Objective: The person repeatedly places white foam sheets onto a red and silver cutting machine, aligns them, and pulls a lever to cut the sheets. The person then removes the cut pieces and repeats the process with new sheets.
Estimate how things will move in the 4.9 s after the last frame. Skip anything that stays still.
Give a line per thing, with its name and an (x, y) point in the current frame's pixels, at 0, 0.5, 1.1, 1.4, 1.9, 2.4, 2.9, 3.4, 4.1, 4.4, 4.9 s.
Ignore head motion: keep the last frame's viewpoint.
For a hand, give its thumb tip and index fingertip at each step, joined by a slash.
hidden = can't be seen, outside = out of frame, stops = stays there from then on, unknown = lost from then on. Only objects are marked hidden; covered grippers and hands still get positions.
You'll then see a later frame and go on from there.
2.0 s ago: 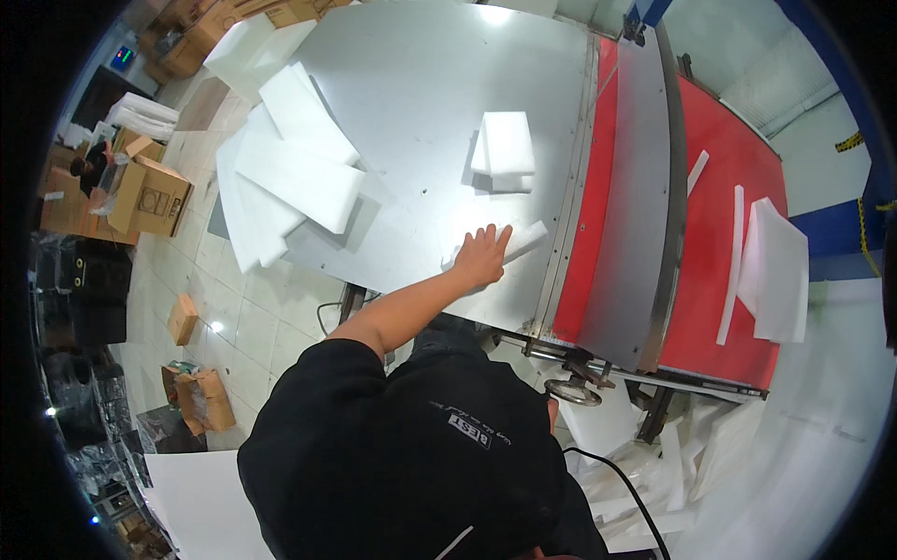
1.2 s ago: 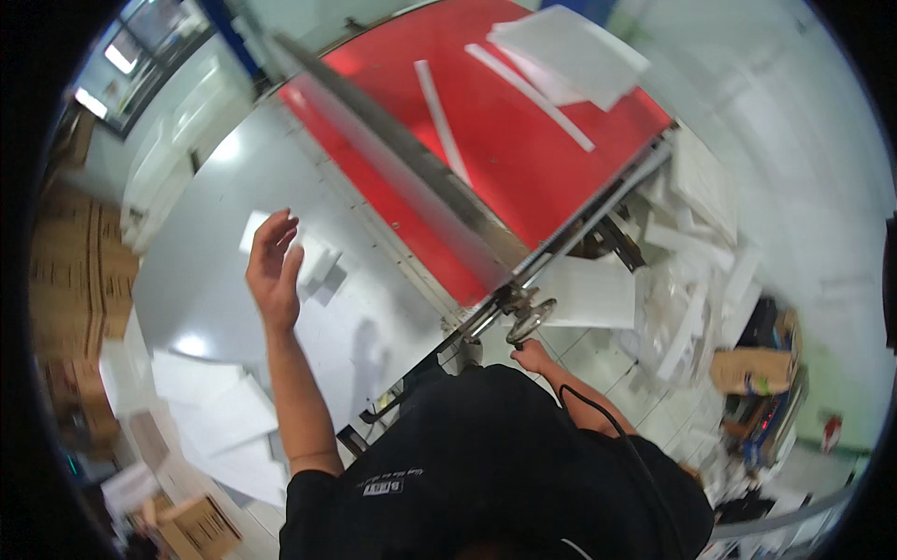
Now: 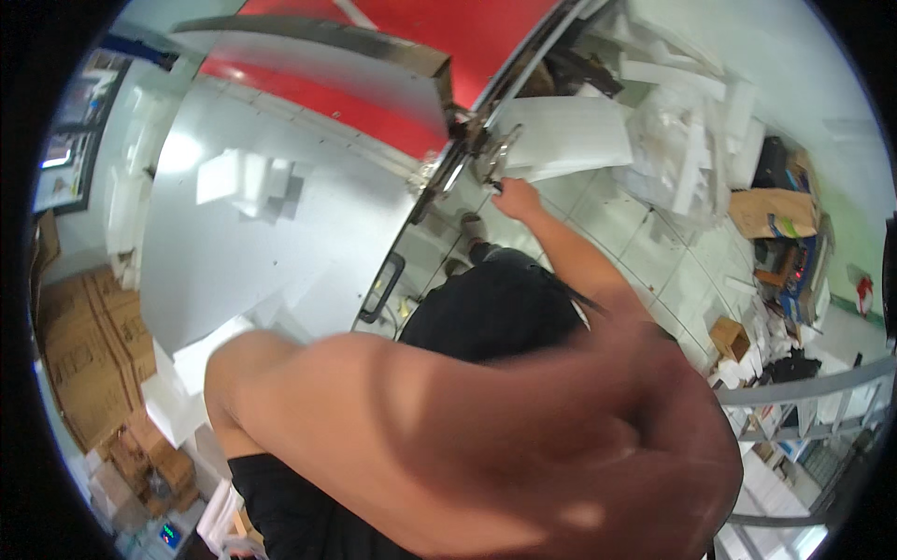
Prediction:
small white foam block: (220, 178) (220, 178) (220, 178) (233, 188) (225, 229) (226, 232) (226, 232) (215, 281) stops
small white foam block: (254, 179) (254, 179) (254, 179) (266, 200) (234, 272) (211, 297) (219, 297) (215, 321) (211, 301) stops
small white foam block: (280, 178) (280, 178) (280, 178) (280, 212) (262, 284) (228, 283) stops
small white foam block: (249, 207) (249, 207) (249, 207) (238, 233) (228, 306) (232, 343) (238, 362) stops
pile of long foam sheets: (200, 367) (200, 367) (200, 367) (200, 367) (200, 367) (218, 401) (231, 400) stops
left hand: (586, 364)/(645, 382) (369, 225)/(355, 193) (302, 116)/(276, 138) (285, 150)/(275, 174) (250, 229)/(249, 251) (241, 299)/(242, 317) (260, 217)/(241, 216) (246, 263)/(232, 259) (392, 303)/(373, 291) (419, 349)/(395, 340) (410, 271)/(383, 262)
right hand: (496, 198)/(504, 192) (527, 232)/(532, 220) (584, 237)/(586, 242) (587, 207)/(589, 210) (561, 192)/(563, 194) (542, 214)/(546, 214) (548, 236)/(552, 236) (547, 237)/(554, 235) (550, 6)/(549, 13) outside outside

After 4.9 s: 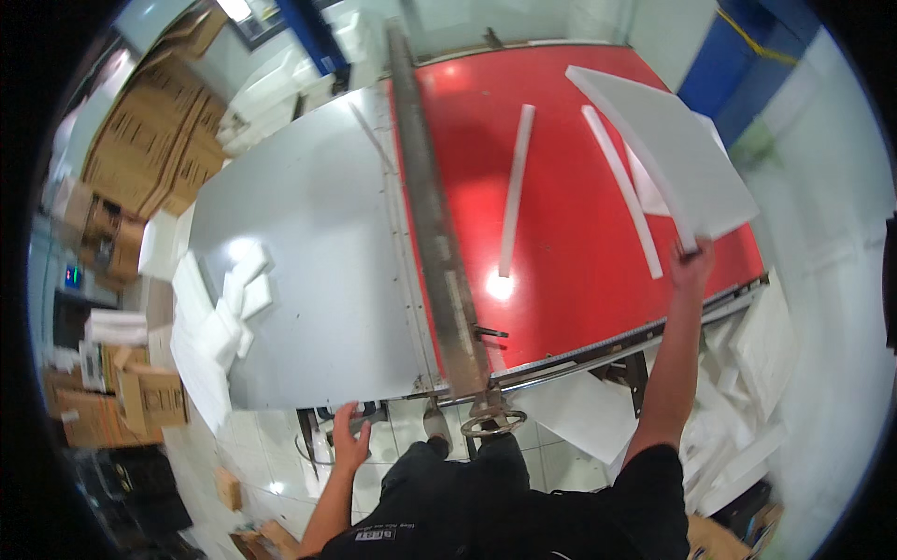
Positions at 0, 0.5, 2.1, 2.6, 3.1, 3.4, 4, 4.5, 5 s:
large white foam sheet: (670, 151) (442, 275) (408, 270) (379, 286) (359, 283) (358, 282) (366, 274) (363, 294) (375, 295)
metal handwheel with black handle: (493, 423) hidden (537, 393) (506, 395) (486, 376) (484, 381) (491, 381) (490, 402) (513, 424)
left hand: (367, 425)/(356, 404) (318, 374)/(340, 340) (372, 374)/(357, 326) (385, 365)/(379, 331) (318, 327)/(293, 308) (312, 332)/(289, 313) (358, 312)/(343, 291) (388, 324)/(381, 297) (410, 335)/(405, 306)
right hand: (702, 240)/(698, 237) (643, 466)/(648, 407) (481, 431)/(487, 432) (478, 412)/(483, 415) (463, 417)/(469, 420) (455, 416)/(461, 419) (454, 420)/(461, 418) (460, 429)/(468, 433) (478, 441)/(489, 449)

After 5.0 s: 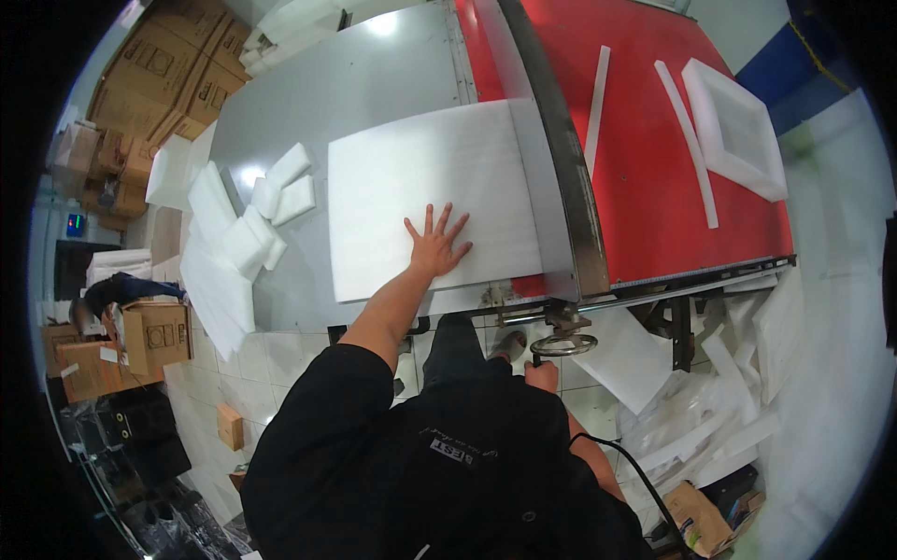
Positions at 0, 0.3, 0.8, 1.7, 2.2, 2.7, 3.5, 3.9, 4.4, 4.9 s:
large white foam sheet: (432, 199) (427, 197) (426, 202) (426, 213) (424, 234) (429, 231) (426, 202) (429, 200) (427, 189) (431, 205)
red and silver sliding table: (484, 147) (482, 157) (475, 161) (486, 181) (498, 206) (502, 211) (487, 195) (490, 191) (501, 190) (501, 190)
left hand: (469, 243)/(465, 213) (470, 239)/(468, 210) (474, 234)/(470, 205) (468, 217)/(462, 193) (468, 220)/(460, 194) (469, 219)/(461, 192) (471, 231)/(466, 202) (463, 235)/(460, 206) stops
right hand: (527, 361)/(535, 370) (526, 358)/(535, 367) (528, 348)/(539, 355) (538, 320)/(544, 328) (539, 317)/(544, 320) (538, 320)/(542, 327) (533, 344)/(536, 349) (526, 354)/(530, 362) (516, 364)/(517, 368) (542, 373)/(541, 373)

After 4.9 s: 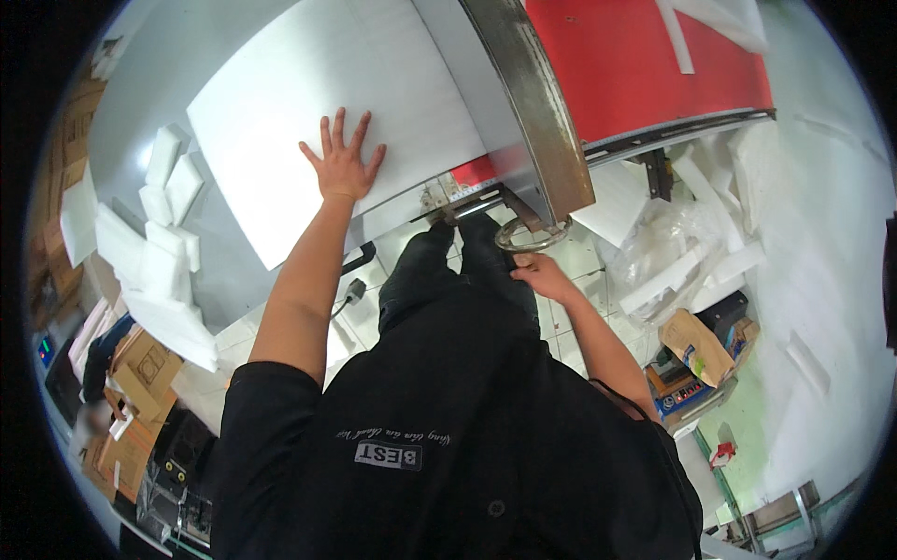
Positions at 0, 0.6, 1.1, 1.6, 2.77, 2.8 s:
large white foam sheet: (334, 119) (314, 113) (312, 122) (338, 143) (344, 147) (344, 147)
metal handwheel with black handle: (533, 232) (542, 233) (542, 233) (527, 239) (557, 241) (558, 239)
long metal guide fence: (512, 98) (512, 98) (512, 98) (512, 98) (559, 126) (560, 125)
right hand: (518, 269)/(517, 268) (527, 121)/(543, 117) (528, 63)/(530, 64) (543, 269)/(543, 254) (566, 242)/(576, 255) (565, 244)/(575, 255)

